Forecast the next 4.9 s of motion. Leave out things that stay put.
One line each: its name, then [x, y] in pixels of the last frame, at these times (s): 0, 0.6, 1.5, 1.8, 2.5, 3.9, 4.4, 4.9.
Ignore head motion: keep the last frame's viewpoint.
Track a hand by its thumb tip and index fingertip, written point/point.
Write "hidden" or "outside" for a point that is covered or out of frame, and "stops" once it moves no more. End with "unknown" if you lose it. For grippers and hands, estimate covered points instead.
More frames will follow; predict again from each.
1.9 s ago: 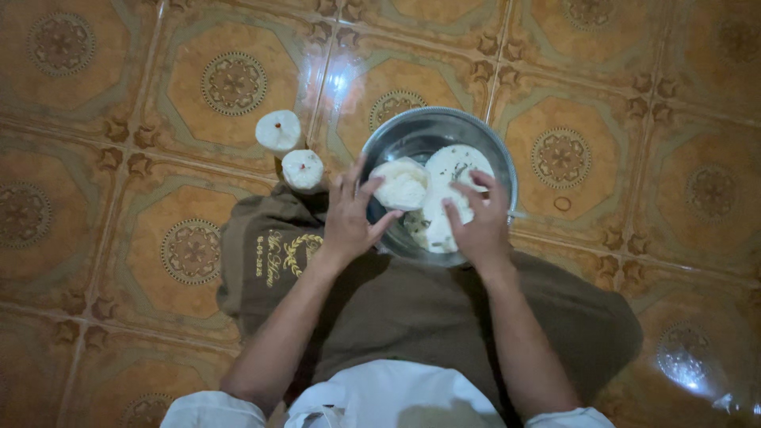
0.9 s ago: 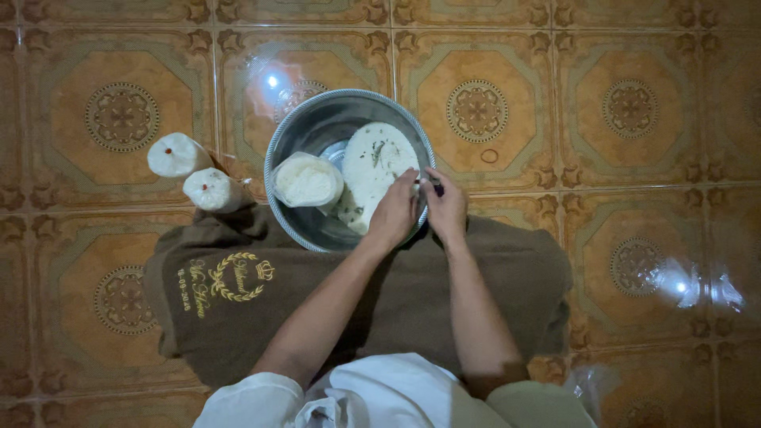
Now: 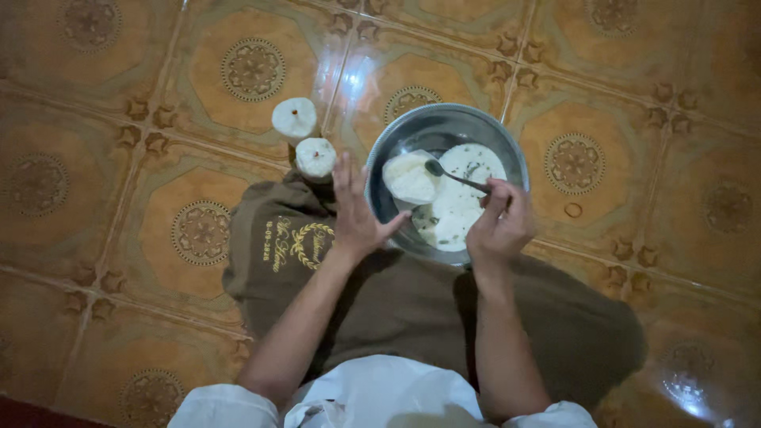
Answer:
metal spoon: [466, 182] [446, 185] [517, 187] [517, 195] [446, 193] [514, 192] [434, 188] [456, 190]
left hand: [406, 215]/[361, 168] [412, 207]/[398, 156] [410, 205]/[395, 148] [410, 197]/[394, 144] [417, 204]/[391, 152] [406, 204]/[389, 153] stops
right hand: [501, 185]/[492, 182] [469, 181]/[452, 184] [554, 193]/[535, 193] [534, 198]/[520, 196] [460, 194]/[447, 192] [534, 208]/[518, 198] [448, 189]/[436, 187] [485, 186]/[465, 188]

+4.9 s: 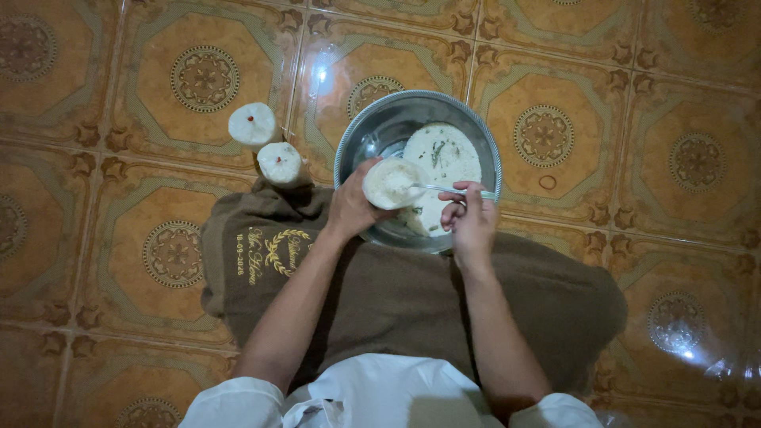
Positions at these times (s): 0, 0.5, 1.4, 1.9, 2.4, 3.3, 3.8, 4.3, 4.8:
metal spoon: [447, 190] [511, 189] [437, 186] [449, 186] [517, 182] [425, 191] [451, 185] [512, 185] [480, 196]
right hand: [476, 185]/[456, 188] [552, 193]/[530, 193] [450, 194]/[440, 188] [487, 182]/[467, 186] [554, 185]/[532, 187] [440, 193]/[428, 192] [489, 181]/[468, 183] [551, 188]/[527, 186] [510, 211]/[490, 205]

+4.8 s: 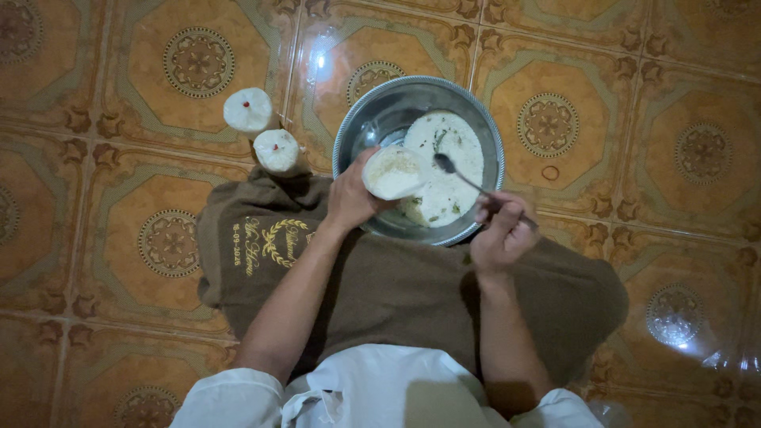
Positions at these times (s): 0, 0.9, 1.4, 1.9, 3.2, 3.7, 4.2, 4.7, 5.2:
metal spoon: [480, 189] [451, 180] [516, 178] [487, 186] [509, 179] [509, 185] [430, 178] [445, 179] [504, 179]
right hand: [510, 204]/[490, 197] [490, 176]/[468, 178] [553, 182]/[532, 180] [519, 201]/[498, 194] [550, 182]/[527, 183] [532, 193]/[514, 186] [448, 180]/[434, 180] [477, 174]/[458, 176] [544, 180]/[521, 180]

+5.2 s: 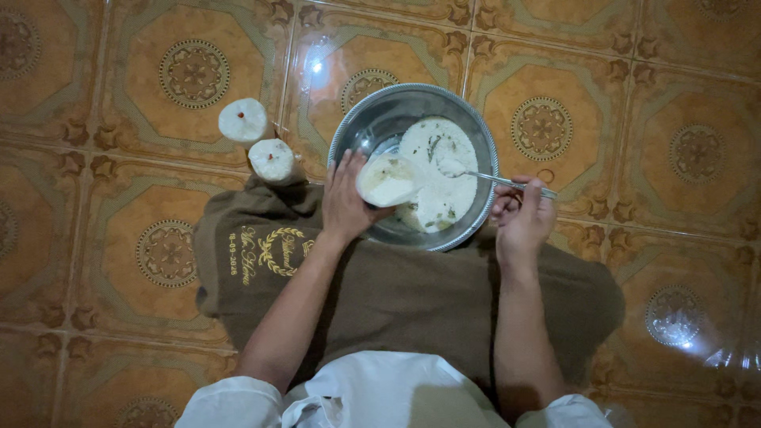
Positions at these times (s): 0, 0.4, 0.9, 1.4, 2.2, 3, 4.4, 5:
metal spoon: [499, 181] [517, 183] [439, 191] [438, 186] [508, 183] [413, 191] [510, 186] [415, 192]
right hand: [539, 181]/[516, 181] [539, 191]/[523, 188] [460, 202]/[446, 196] [468, 180]/[450, 183] [536, 190]/[520, 186] [427, 191]/[414, 192] [532, 195]/[516, 191] [435, 192]/[422, 194]

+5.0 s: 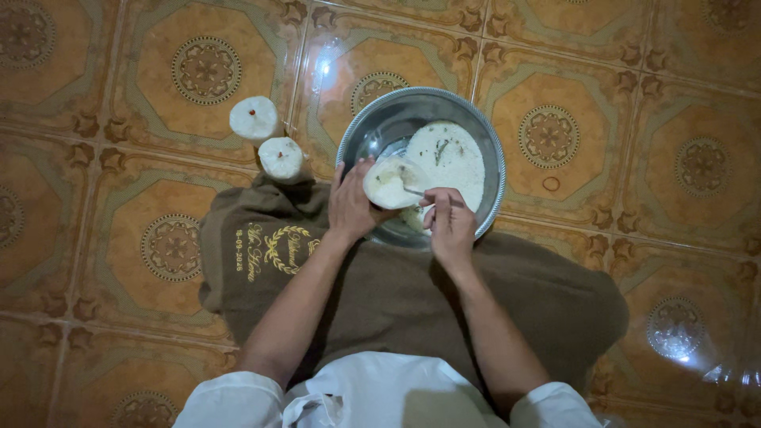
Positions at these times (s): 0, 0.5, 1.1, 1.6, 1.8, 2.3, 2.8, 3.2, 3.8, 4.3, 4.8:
metal spoon: [423, 194] [452, 190] [512, 192] [461, 195] [426, 188] [440, 189] [502, 187] [517, 190] [422, 193] [448, 188] [510, 187]
right hand: [443, 195]/[429, 196] [486, 191]/[466, 192] [538, 194]/[523, 193] [492, 203]/[469, 200] [442, 192]/[429, 192] [472, 184]/[453, 185] [541, 189]/[519, 188] [535, 199]/[520, 193] [440, 190]/[425, 193] [485, 184]/[465, 185] [545, 189]/[523, 187]

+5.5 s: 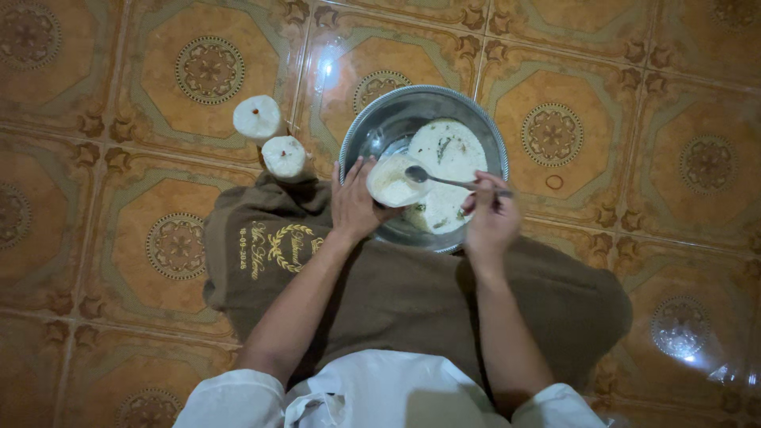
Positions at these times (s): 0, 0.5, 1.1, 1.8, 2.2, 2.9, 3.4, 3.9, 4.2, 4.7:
metal spoon: [458, 184] [442, 186] [506, 184] [452, 187] [435, 188] [508, 184] [489, 193] [432, 186] [451, 185] [505, 181]
right hand: [483, 181]/[475, 175] [468, 177]/[459, 170] [538, 184]/[528, 177] [472, 189]/[465, 178] [462, 180]/[451, 176] [540, 188]/[530, 180] [520, 202]/[513, 191] [450, 185]/[443, 179] [480, 179]/[467, 173] [537, 184]/[528, 174]

